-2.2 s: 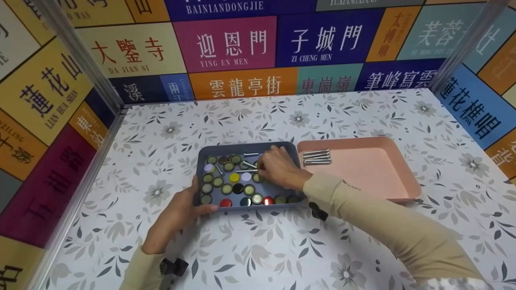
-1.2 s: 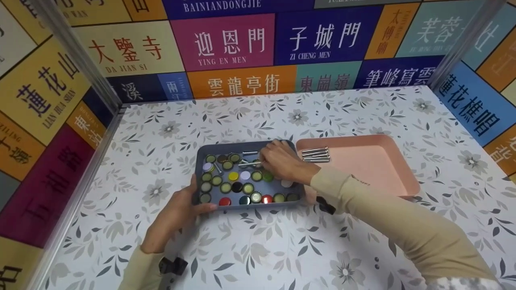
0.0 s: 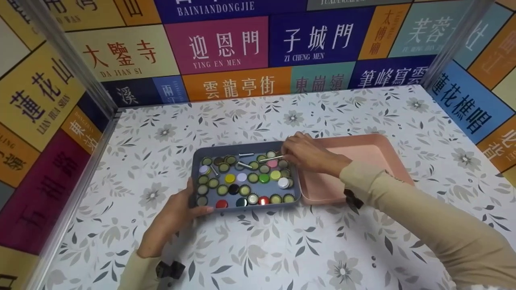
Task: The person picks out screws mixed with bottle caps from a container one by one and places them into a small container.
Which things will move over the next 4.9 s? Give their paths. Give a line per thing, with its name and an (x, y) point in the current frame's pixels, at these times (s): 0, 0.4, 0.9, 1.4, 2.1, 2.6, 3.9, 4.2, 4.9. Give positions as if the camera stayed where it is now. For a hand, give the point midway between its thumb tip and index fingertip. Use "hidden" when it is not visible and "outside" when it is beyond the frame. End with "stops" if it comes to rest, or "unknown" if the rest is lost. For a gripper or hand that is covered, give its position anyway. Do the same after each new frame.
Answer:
long silver screw: (272, 159) (283, 158) (295, 158) (310, 161) (311, 163) stops
right hand: (289, 154) (300, 152) (310, 155) (322, 155) (329, 159) (328, 160) (324, 159) (317, 157) (298, 156)

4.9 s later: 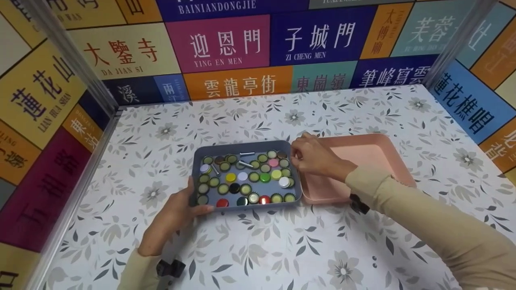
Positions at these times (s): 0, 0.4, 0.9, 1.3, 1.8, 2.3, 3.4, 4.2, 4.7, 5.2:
short silver screw: (246, 164) (246, 164) (246, 164) (246, 164) (246, 164) (246, 164) (246, 164) (246, 163) (249, 161) (259, 157)
right hand: (299, 155) (287, 158) (274, 159) (265, 160) (258, 163) (256, 163) (255, 166) (256, 161) (259, 159) (270, 154)

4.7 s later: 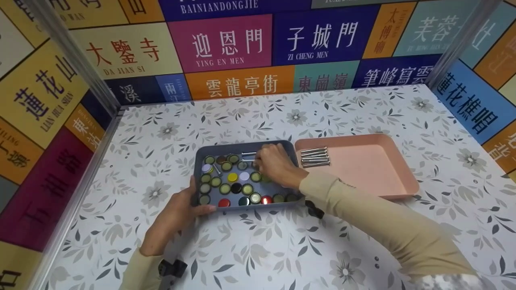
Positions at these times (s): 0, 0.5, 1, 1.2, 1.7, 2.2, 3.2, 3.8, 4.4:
short silver screw: (251, 161) (260, 157) (270, 155) (275, 155) (285, 156) (291, 154) (311, 160) (311, 166) (311, 169)
right hand: (261, 159) (272, 154) (281, 152) (284, 153) (294, 152) (301, 151) (321, 153) (321, 162) (320, 164)

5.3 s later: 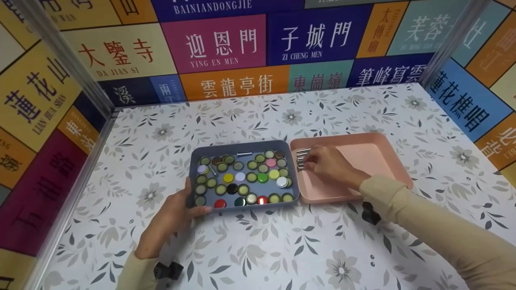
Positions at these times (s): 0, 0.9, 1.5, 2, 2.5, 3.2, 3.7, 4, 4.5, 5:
right hand: (309, 161) (295, 153) (281, 151) (270, 150) (261, 153) (257, 152) (253, 152) (255, 151) (257, 150) (258, 148)

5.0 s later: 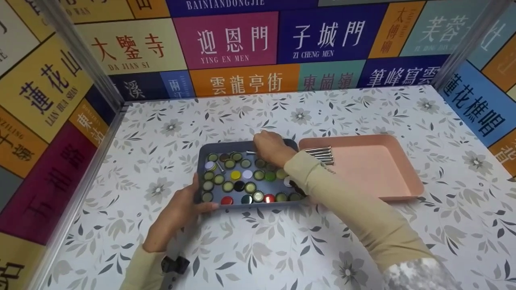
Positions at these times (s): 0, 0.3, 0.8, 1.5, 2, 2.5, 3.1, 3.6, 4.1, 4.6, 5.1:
short silver screw: (253, 152) (253, 152) (253, 152) (255, 152) (267, 142) (271, 143) (288, 147) (295, 148) (306, 146) (312, 153) (314, 165)
right hand: (266, 147) (267, 147) (267, 148) (268, 149) (278, 139) (283, 141) (299, 145) (305, 147) (314, 144) (323, 151) (326, 164)

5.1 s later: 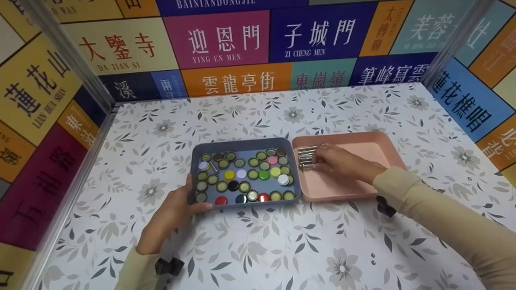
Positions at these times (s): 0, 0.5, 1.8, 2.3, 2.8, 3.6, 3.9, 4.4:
right hand: (319, 162) (318, 165) (303, 154) (288, 156) (267, 163) (243, 164) (238, 165) (230, 165)

